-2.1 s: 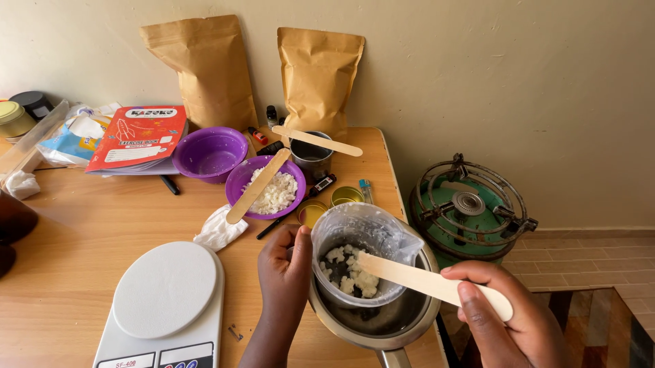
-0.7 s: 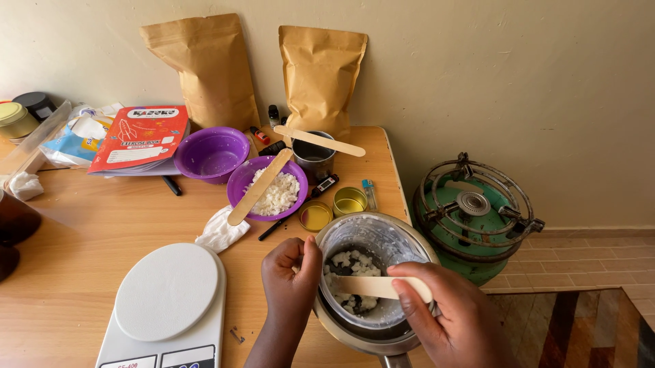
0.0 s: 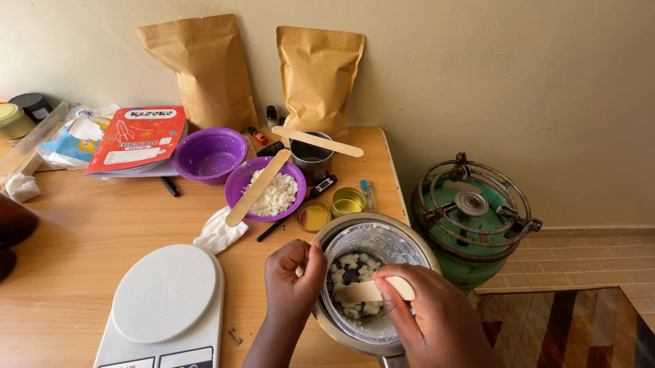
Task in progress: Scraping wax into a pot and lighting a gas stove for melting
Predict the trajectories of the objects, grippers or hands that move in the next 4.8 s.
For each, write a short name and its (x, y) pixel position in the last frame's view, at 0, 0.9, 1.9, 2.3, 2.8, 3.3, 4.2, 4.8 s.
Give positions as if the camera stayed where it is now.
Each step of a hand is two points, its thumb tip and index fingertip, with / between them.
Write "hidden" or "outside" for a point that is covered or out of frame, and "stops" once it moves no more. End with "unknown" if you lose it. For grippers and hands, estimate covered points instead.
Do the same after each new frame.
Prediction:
wooden stirring stick: (375, 290) (394, 306) (420, 289) (406, 310) (412, 296) (387, 300) (382, 311) (404, 313)
right hand: (383, 285)/(378, 279) (400, 301)/(394, 297) (427, 305)/(418, 284) (413, 325)/(405, 307) (417, 305)/(413, 283) (394, 321)/(381, 294) (395, 319)/(386, 303) (421, 329)/(410, 309)

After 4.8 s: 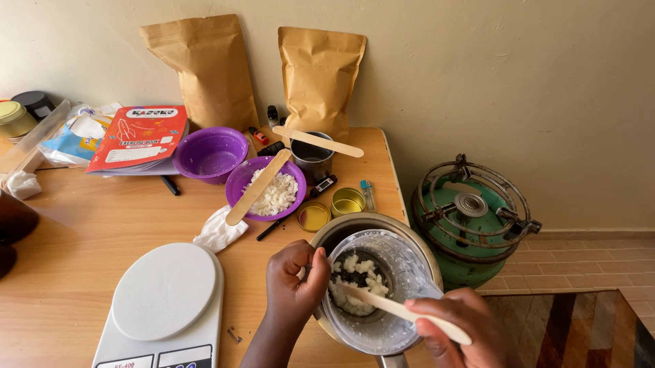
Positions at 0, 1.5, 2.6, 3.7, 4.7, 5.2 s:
clear plastic measuring jug: (377, 289) (377, 289) (378, 289) (379, 289) (366, 260) (366, 260)
wooden stirring stick: (403, 312) (404, 322) (412, 299) (403, 321) (425, 293) (419, 297)
left hand: (321, 250)/(310, 280) (321, 250)/(310, 280) (320, 250)/(311, 279) (321, 250)/(310, 280) (305, 238)/(297, 272) (304, 236)/(293, 269)
right hand: (420, 328)/(408, 308) (402, 328)/(394, 324) (433, 322)/(414, 301) (419, 324)/(403, 312) (442, 309)/(426, 287) (438, 311)/(425, 287)

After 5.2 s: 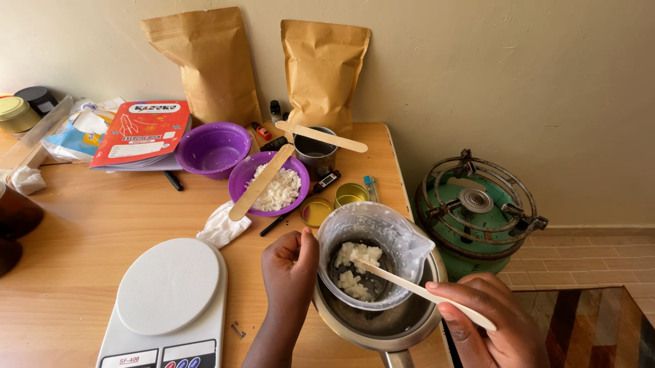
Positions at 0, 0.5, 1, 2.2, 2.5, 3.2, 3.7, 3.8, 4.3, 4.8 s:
clear plastic measuring jug: (370, 256) (372, 261) (376, 273) (379, 277) stops
wooden stirring stick: (426, 293) (423, 289) (416, 291) (404, 292) (415, 290) (404, 291) (415, 295) (409, 294) (396, 286) (414, 281)
left hand: (308, 231)/(297, 265) (311, 234)/(297, 267) (318, 239)/(304, 270) (322, 241)/(309, 272) stops
right hand: (445, 308)/(431, 283) (442, 296)/(433, 273) (421, 300)/(412, 284) (410, 305)/(407, 298) (426, 291)/(419, 293) (414, 299)/(411, 296) (421, 296)/(420, 299) (416, 298)/(414, 297) (400, 290)/(398, 289) (433, 291)/(422, 287)

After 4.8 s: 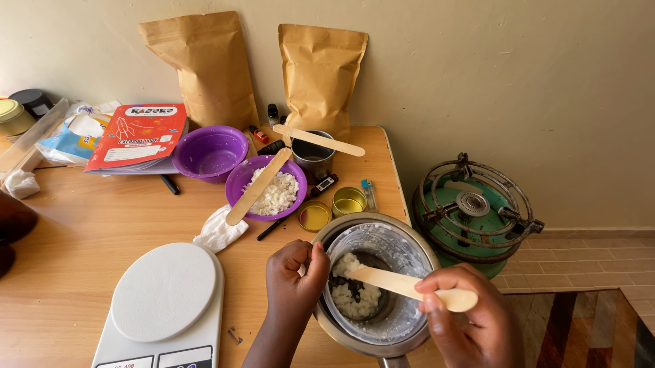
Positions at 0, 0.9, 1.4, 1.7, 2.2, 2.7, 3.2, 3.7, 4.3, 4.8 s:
wooden stirring stick: (411, 287) (418, 292) (394, 291) (405, 308) (400, 291) (423, 277) (388, 284) (415, 298) (399, 286) (418, 287)
right hand: (430, 298)/(419, 293) (429, 299)/(422, 292) (418, 283)/(401, 275) (418, 299)/(407, 296) (416, 318)/(396, 312) (451, 287)/(427, 276) (391, 304)/(402, 289) (422, 307)/(429, 303) (408, 295)/(412, 288) (422, 290)/(431, 294)

